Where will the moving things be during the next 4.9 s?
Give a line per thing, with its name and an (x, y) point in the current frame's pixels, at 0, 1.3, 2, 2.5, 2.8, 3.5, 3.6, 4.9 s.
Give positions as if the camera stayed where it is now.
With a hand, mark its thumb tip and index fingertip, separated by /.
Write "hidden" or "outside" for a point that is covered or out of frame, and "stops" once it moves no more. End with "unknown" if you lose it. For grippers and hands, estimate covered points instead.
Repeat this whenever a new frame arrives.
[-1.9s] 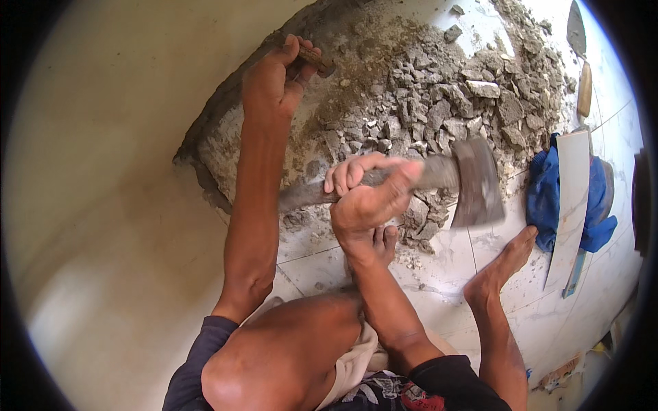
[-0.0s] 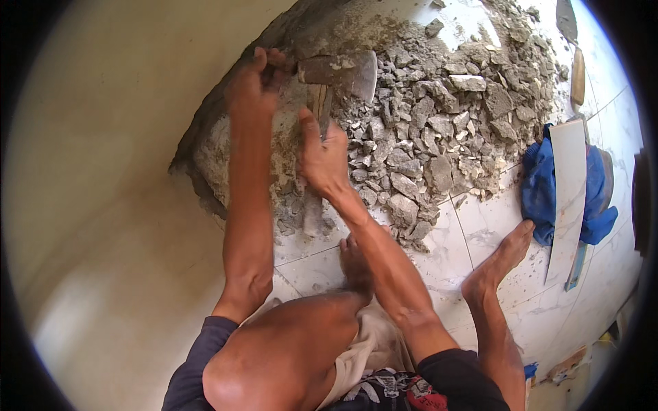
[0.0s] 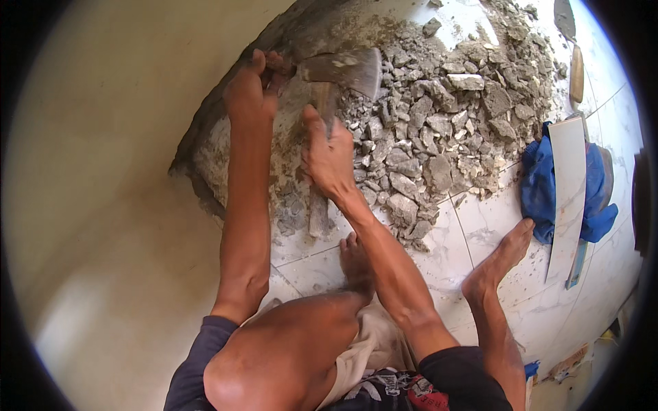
hatchet with wooden handle: (324, 108) (462, 64) (525, 154) (450, 36) (521, 103) (453, 50) (489, 101) (571, 97)
metal chisel: (277, 64) outside outside outside outside outside outside outside
left hand: (261, 51)/(268, 53) outside outside outside outside outside outside outside
right hand: (335, 116)/(323, 137) (464, 69)/(432, 79) (517, 122)/(483, 112) (468, 49)/(436, 63) (521, 97)/(480, 95) (460, 55)/(429, 71) (459, 67)/(428, 80) (570, 101)/(534, 88)

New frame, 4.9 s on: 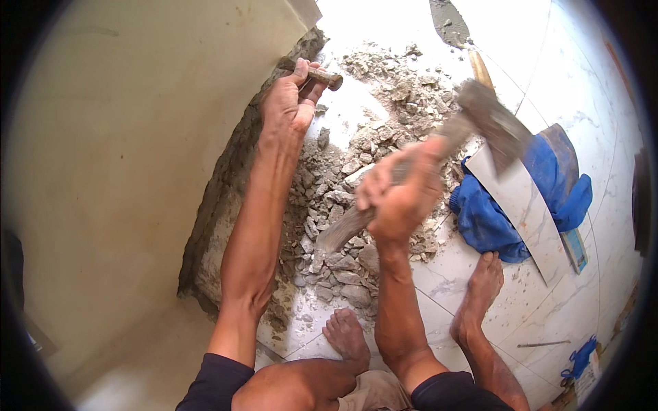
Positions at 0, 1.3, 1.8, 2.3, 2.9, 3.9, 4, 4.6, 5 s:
hatchet with wooden handle: (440, 145) (385, 134) (371, 121) (462, 160) (355, 118) (336, 111) (362, 121) (414, 155) (395, 154)
metal chisel: (314, 73) (310, 72) (309, 72) (307, 66) (305, 63) (302, 66) (307, 74) (306, 83) (299, 85)
left hand: (303, 56)/(306, 60) (299, 58)/(301, 62) (299, 56)/(300, 60) (295, 54)/(296, 57) (294, 54)/(291, 56) (297, 60)/(298, 62) (298, 67)/(302, 72) (295, 71)/(297, 73) (288, 75)/(292, 78)
right hand: (437, 153)/(397, 165) (370, 136)/(354, 161) (407, 141)/(382, 155) (423, 155)/(389, 162) (356, 120)/(342, 144) (335, 117)/(332, 133) (342, 125)/(338, 144) (402, 160)/(379, 180) (371, 154)/(348, 174)

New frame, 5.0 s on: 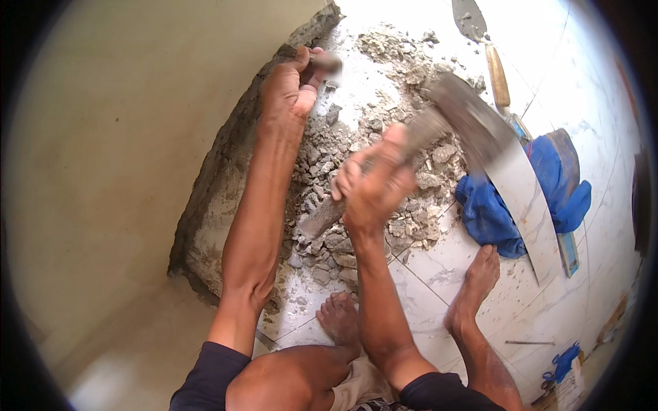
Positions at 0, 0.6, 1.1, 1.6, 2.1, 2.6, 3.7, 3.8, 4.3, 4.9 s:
hatchet with wooden handle: (414, 137) (446, 140) (448, 167) (371, 108) (398, 108) (384, 88) (428, 108) (466, 133) (463, 157) (430, 100)
metal chisel: (313, 59) (322, 57) (323, 53) (316, 53) (345, 34) (345, 35) (346, 35) (344, 34) (344, 34) (339, 31)
left hand: (302, 47)/(306, 51) (313, 43)/(315, 46) (313, 41)/(312, 44) (310, 39)/(313, 44) (342, 21)/(339, 25) (341, 23)/(341, 27) (344, 22)/(344, 25) (340, 23)/(341, 25) (337, 20)/(338, 24) (333, 17)/(336, 22)
right hand: (390, 134)/(363, 152) (441, 138)/(405, 159) (395, 136)/(369, 150) (360, 108)/(355, 134) (388, 112)/(374, 127) (405, 92)/(380, 114) (431, 109)/(402, 132) (469, 123)/(431, 138) (446, 128)/(411, 137) (419, 100)/(391, 123)

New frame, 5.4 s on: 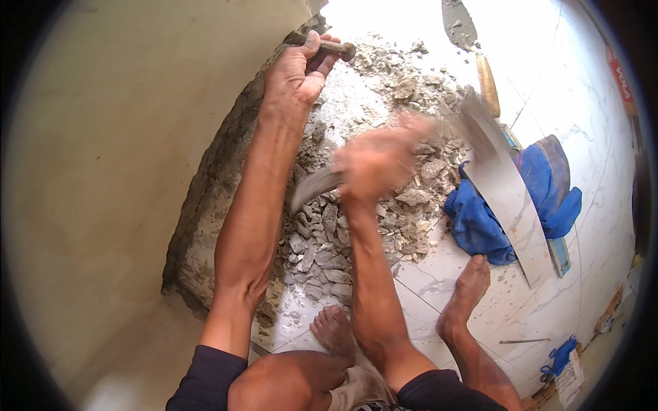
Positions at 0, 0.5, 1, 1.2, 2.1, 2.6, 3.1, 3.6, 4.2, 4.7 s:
hatchet with wooden handle: (422, 139) (394, 102) (384, 119) (377, 116) (436, 128) (353, 94) (434, 125) (362, 124) (351, 115) (435, 151)
metal chisel: (323, 45) (300, 47) (320, 44) (320, 43) (314, 42) (314, 45) (306, 46) (309, 64) (304, 58) (304, 52)
left hand: (302, 33)/(302, 38) (297, 36)/(294, 38) (314, 34)/(317, 37) (312, 30)/(314, 33) (305, 32)/(307, 34) (307, 30)/(309, 34) (298, 35)/(297, 37) (302, 50)/(310, 54) (300, 43)/(298, 46) (292, 40)/(297, 44)
right hand: (381, 134)/(360, 139) (375, 103)/(351, 136) (375, 117)/(360, 146) (370, 115)/(357, 144) (416, 116)/(382, 133) (342, 95)/(335, 123) (397, 106)/(363, 138) (354, 124)/(344, 154) (349, 114)/(335, 140) (393, 128)/(364, 153)

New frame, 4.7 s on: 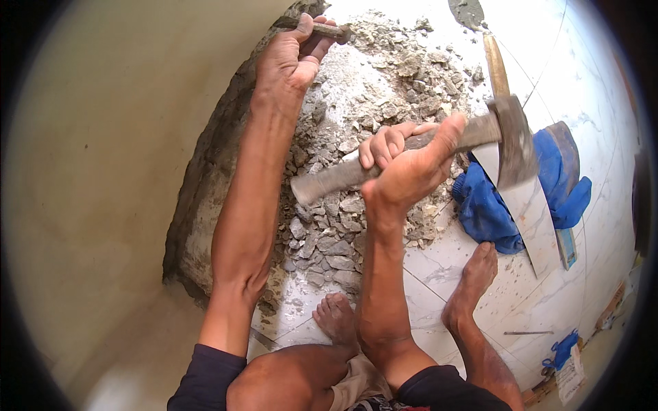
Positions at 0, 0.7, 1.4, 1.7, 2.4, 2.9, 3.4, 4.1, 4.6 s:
hatchet with wooden handle: (458, 135) (379, 98) (464, 109) (436, 85) (362, 82) (444, 100) (374, 69) (405, 90) (480, 114)
metal chisel: (317, 28) (325, 24) (329, 28) (326, 30) (326, 35) (325, 31) (318, 34) (335, 30) (336, 18)
left hand: (304, 14)/(309, 19) (317, 10)/(315, 16) (318, 13)/(316, 18) (320, 16)/(314, 17) (321, 20)/(319, 23) (318, 13)/(314, 17) (312, 14)/(309, 19) (323, 13)/(328, 18) (327, 5)/(328, 8)
right hand: (413, 107)/(380, 133) (372, 101)/(359, 131) (454, 84)/(418, 106) (440, 74)/(409, 105) (367, 79)/(362, 110) (425, 81)/(400, 108) (368, 69)/(368, 107) (393, 86)/(385, 118) (465, 91)/(434, 109)

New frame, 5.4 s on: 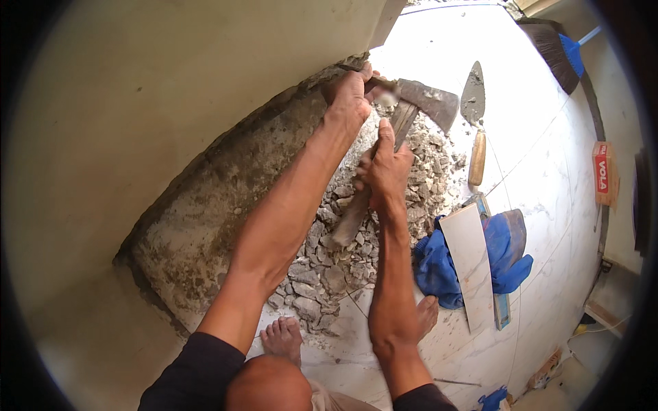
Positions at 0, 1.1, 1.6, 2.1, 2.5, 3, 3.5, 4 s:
hatchet with wooden handle: (396, 127) (436, 132) (414, 131) (499, 134) (502, 276) (441, 166) (447, 148) (432, 135)
metal chisel: (371, 79) (368, 72) (370, 75) (353, 125) (319, 172) (368, 99) (367, 74) (369, 71)
left hand: (371, 62)/(367, 62) (367, 59)/(359, 57) (369, 61)/(362, 61) (361, 121)/(362, 126) (330, 174)/(327, 174) (372, 89)/(371, 93) (369, 60)/(362, 66) (368, 57)/(358, 63)
right hand: (387, 125)/(377, 148) (435, 123)/(415, 146) (407, 123)/(395, 147) (488, 149)/(489, 162) (495, 297)/(503, 292) (439, 175)/(419, 182) (443, 149)/(430, 163) (436, 137)/(419, 155)

